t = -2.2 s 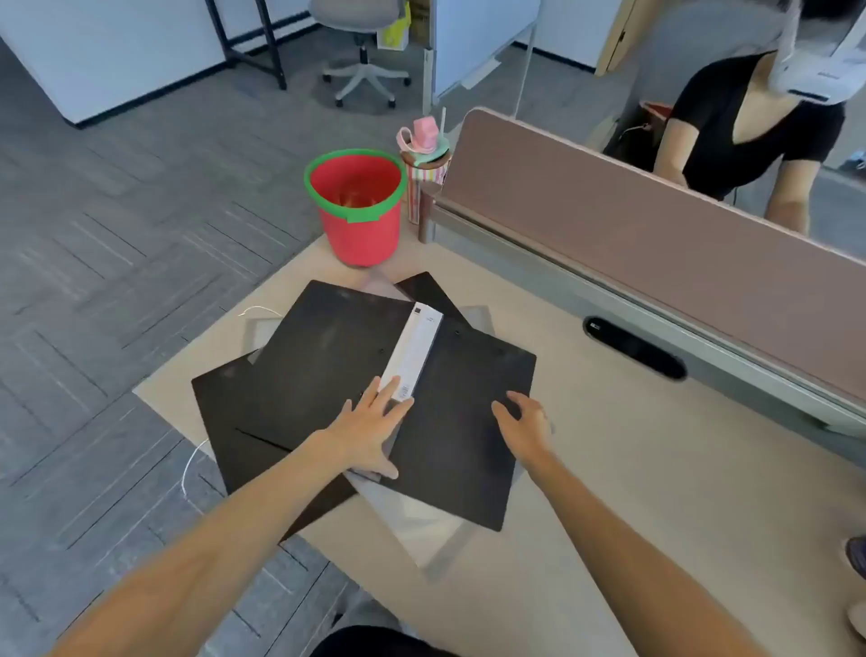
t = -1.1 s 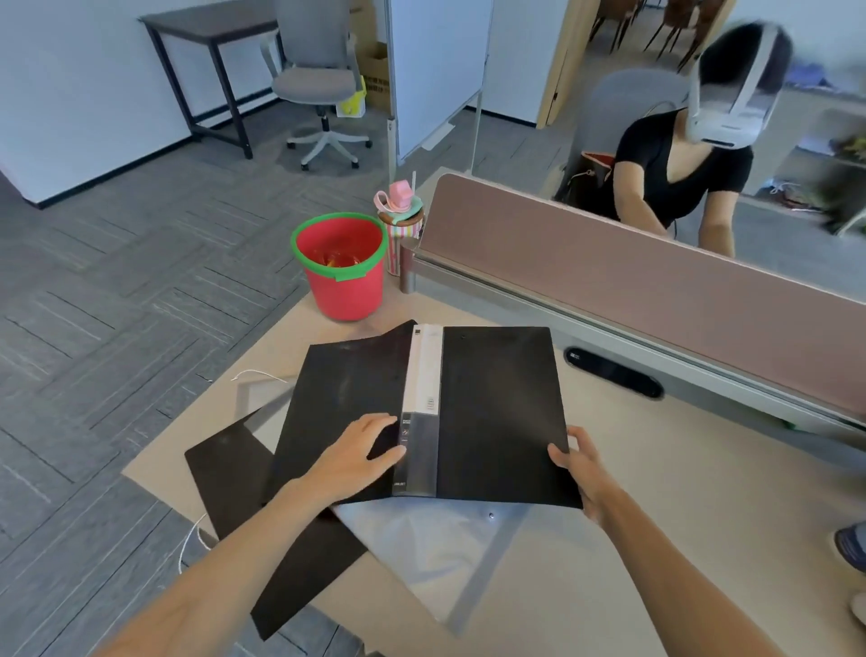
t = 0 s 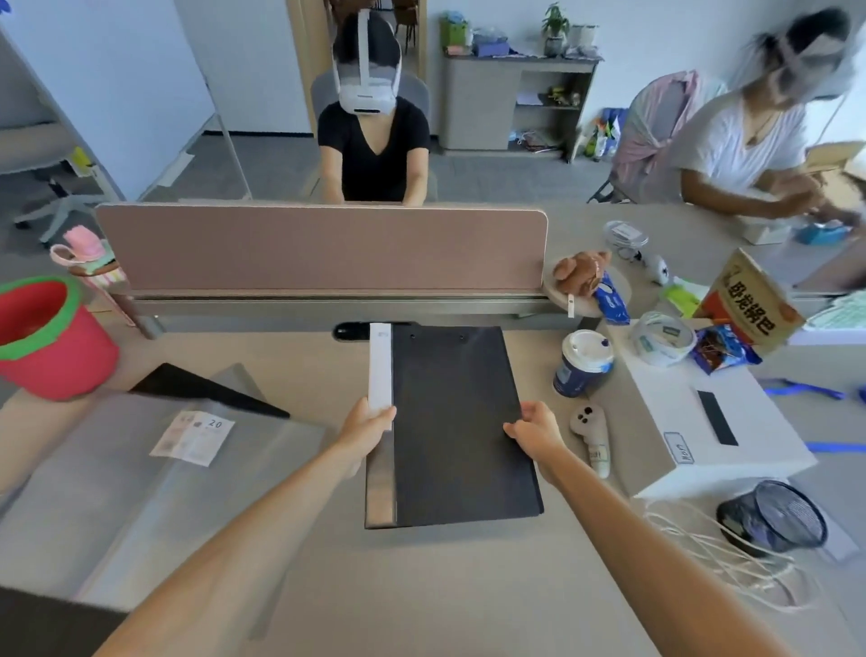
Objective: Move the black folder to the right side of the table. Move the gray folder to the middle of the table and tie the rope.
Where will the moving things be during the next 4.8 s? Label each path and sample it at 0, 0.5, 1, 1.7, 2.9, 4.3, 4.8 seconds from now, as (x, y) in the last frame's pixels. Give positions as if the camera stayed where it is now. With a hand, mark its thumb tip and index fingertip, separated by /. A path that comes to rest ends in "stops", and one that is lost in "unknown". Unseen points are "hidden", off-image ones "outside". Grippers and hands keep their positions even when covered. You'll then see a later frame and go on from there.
black folder with white spine label: (451, 427) (488, 466) (479, 452) stops
translucent gray folder with string tie: (156, 501) (156, 501) (156, 501) (68, 497) (129, 454) (244, 467) (254, 457)
left hand: (394, 408)/(387, 408) (428, 470)/(424, 446) (276, 508)/(285, 501) (177, 523)/(159, 461) (218, 523)/(207, 460) (263, 476)/(250, 455) (312, 501)/(318, 451)
right hand: (515, 430)/(511, 421) (549, 471)/(541, 450) (391, 451)/(377, 445) (299, 439)/(304, 425) (322, 413)/(314, 399) (400, 450)/(391, 448) (412, 459)/(413, 463)

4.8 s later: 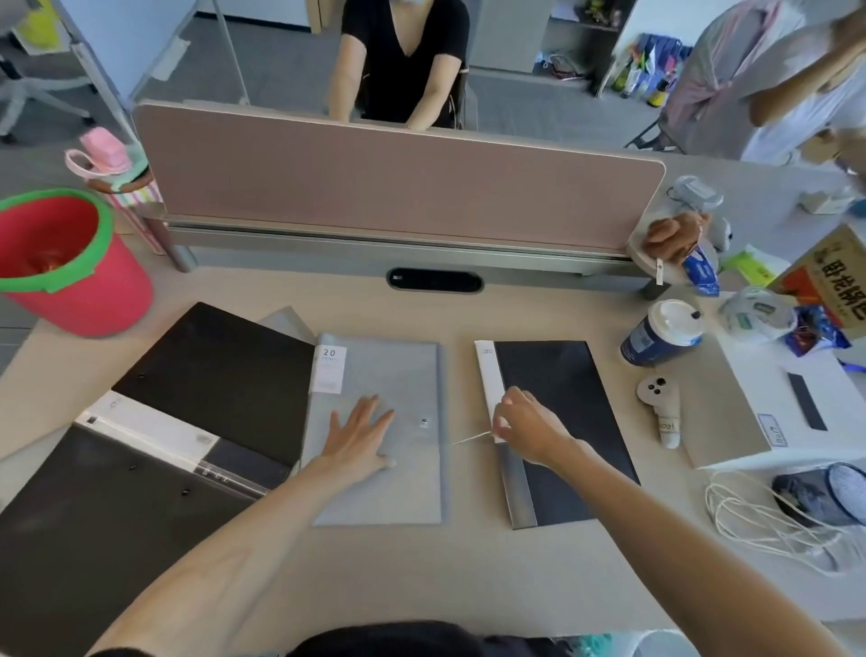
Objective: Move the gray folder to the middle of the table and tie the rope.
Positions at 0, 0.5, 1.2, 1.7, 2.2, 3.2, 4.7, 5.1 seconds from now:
left hand: (390, 460)/(389, 409) (388, 491)/(388, 425) (391, 489)/(391, 423) (390, 488)/(391, 422) (389, 488)/(391, 421) (390, 485)/(393, 420) (391, 483)/(392, 422) (377, 466)/(384, 417)
right hand: (499, 426)/(498, 429) (452, 423)/(447, 427) (473, 443)/(474, 442) (429, 439)/(436, 452) (418, 421)/(422, 433) (416, 440)/(426, 439) (451, 442)/(443, 440) (461, 452)/(446, 445)

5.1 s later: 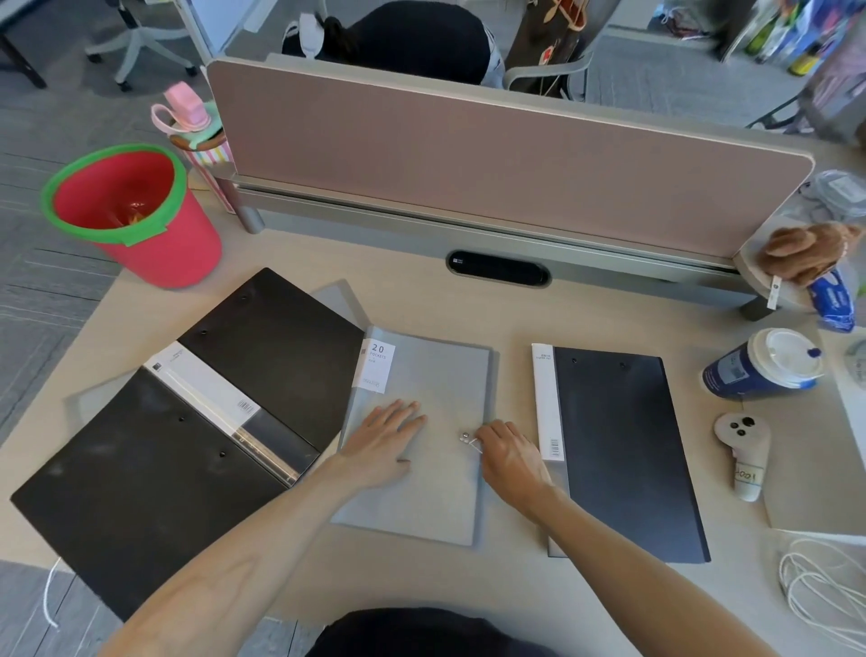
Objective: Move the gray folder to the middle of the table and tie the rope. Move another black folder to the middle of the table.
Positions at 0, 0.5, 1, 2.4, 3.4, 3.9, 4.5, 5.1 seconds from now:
translucent gray folder with string tie: (417, 435) (415, 436) (427, 419) (617, 448) stops
black folder with white spine label: (227, 409) (227, 409) (227, 409) (227, 409) (220, 414) (216, 411) (299, 439) (346, 359)
left hand: (410, 458)/(424, 409) (354, 444)/(355, 395) (380, 365)/(377, 354) (405, 449)/(395, 431) (283, 485)/(281, 432) (283, 481)/(277, 421) (318, 521)/(334, 465) (266, 392)/(264, 372)
right hand: (499, 459)/(484, 449) (488, 444)/(482, 423) (499, 428)/(512, 407) (511, 414)/(492, 409) (367, 425)/(357, 429) (443, 435)/(430, 438) (446, 397)/(447, 396) (459, 389)/(447, 374)

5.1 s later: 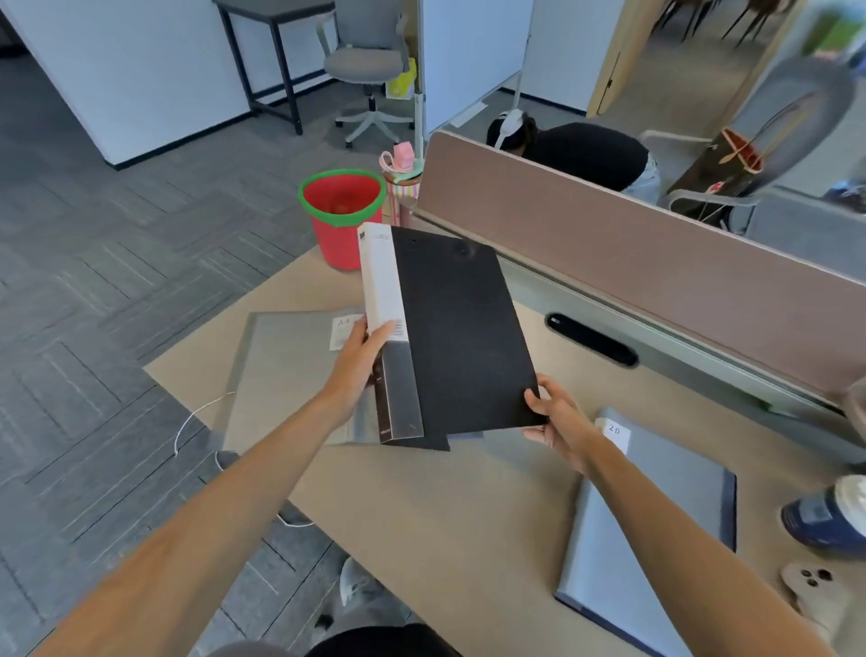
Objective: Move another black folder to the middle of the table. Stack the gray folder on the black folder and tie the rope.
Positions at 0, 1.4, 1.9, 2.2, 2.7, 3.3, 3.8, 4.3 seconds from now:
translucent gray folder with string tie: (656, 526) (635, 525) (601, 486) (610, 475) stops
black folder with white spine label: (447, 336) (531, 467) (538, 426) stops
translucent gray folder with string tie: (318, 379) (318, 379) (318, 379) (318, 379) (271, 294) (198, 256) (308, 274) (399, 277)
left hand: (392, 327)/(392, 319) (512, 455)/(517, 443) (556, 479)/(556, 466) (479, 460)/(482, 441) (339, 435)/(360, 403) (330, 396)/(355, 366) (332, 344)/(340, 345) (384, 336)/(380, 323)
right hand: (523, 396)/(517, 382) (674, 531)/(692, 541) (652, 514)/(651, 515) (568, 452)/(560, 441) (453, 414)/(441, 409) (458, 393)/(460, 398) (480, 354)/(476, 336) (494, 354)/(492, 342)

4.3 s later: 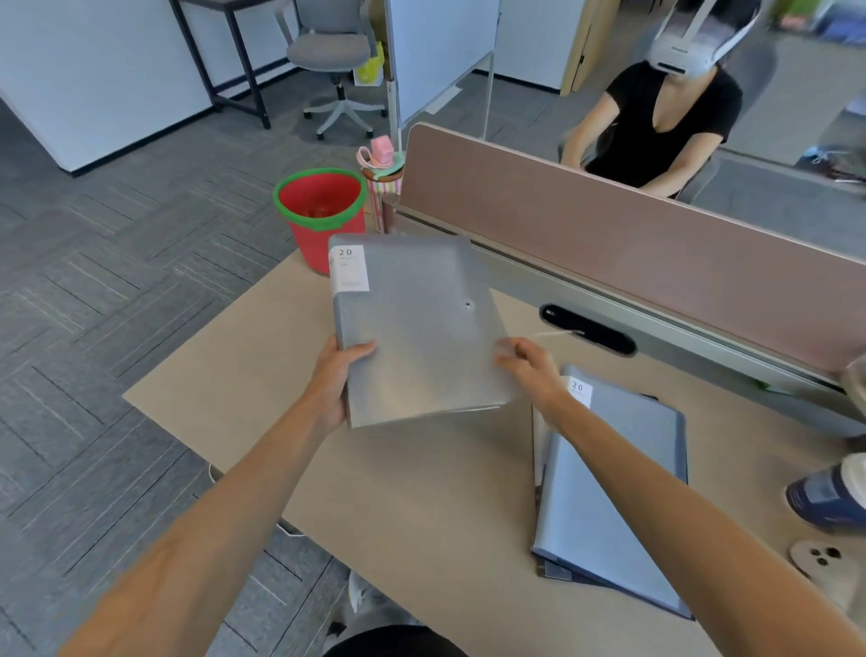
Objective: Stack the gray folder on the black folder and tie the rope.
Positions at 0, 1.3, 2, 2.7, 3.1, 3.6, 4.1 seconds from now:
translucent gray folder with string tie: (417, 329) (354, 390) (356, 393) (358, 395) stops
left hand: (381, 349)/(374, 334) (360, 412)/(363, 373) (360, 412)/(364, 373) (360, 412)/(363, 374) (360, 411)/(364, 373) (361, 412)/(368, 375) (332, 394)/(316, 361)
right hand: (497, 360)/(494, 346) (392, 394)/(389, 401) (423, 392)/(413, 398) (397, 379)/(409, 381) (411, 389)/(402, 386) (408, 395)/(416, 399) (421, 389)/(419, 379)

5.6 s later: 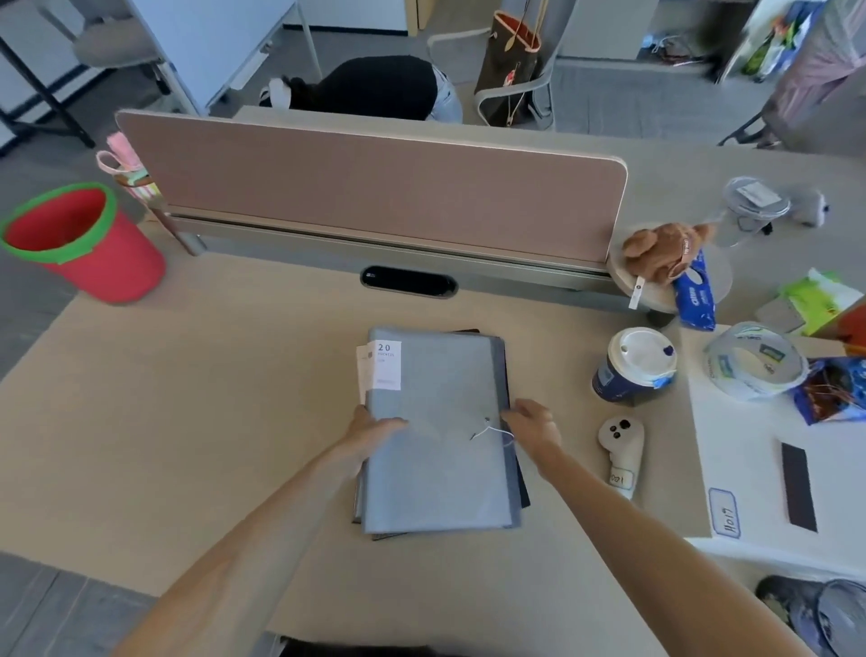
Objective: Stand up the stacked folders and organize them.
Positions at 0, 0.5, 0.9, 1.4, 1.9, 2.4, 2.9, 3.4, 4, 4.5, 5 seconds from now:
black folder with white spine label: hidden hidden hidden (410, 253) (422, 264) (431, 280) (444, 280) (446, 282) hidden hidden hidden
translucent gray folder with string tie: (511, 467) (504, 473) (438, 235) (417, 291) (416, 299) (423, 311) (433, 317) (435, 315) hidden hidden hidden
black folder with white spine label: (364, 373) (365, 343) (491, 229) (427, 268) (436, 282) (440, 293) (448, 298) (450, 299) hidden hidden hidden
translucent gray folder with string tie: (440, 431) (428, 421) (413, 342) (398, 362) (397, 361) (403, 365) (412, 367) (414, 362) (485, 394) (506, 403) (509, 399)
left hand: (414, 424)/(380, 416) (400, 407)/(395, 397) (362, 349)/(352, 312) (352, 368)/(342, 310) (344, 353)/(348, 304) (358, 364)/(367, 312) (360, 381)/(367, 326) (363, 384)/(374, 333) (445, 387)/(431, 364) (470, 393)/(465, 389) (474, 385)/(453, 359)
right hand: (508, 422)/(513, 429) (489, 395)/(498, 399) (471, 335)/(499, 333) (456, 361)/(484, 340) (459, 355)/(487, 345) (447, 363)/(488, 358) (458, 372)/(494, 367) (468, 386)/(491, 380) (536, 391)/(567, 386) (549, 395)/(567, 396) (559, 396)/(567, 399)

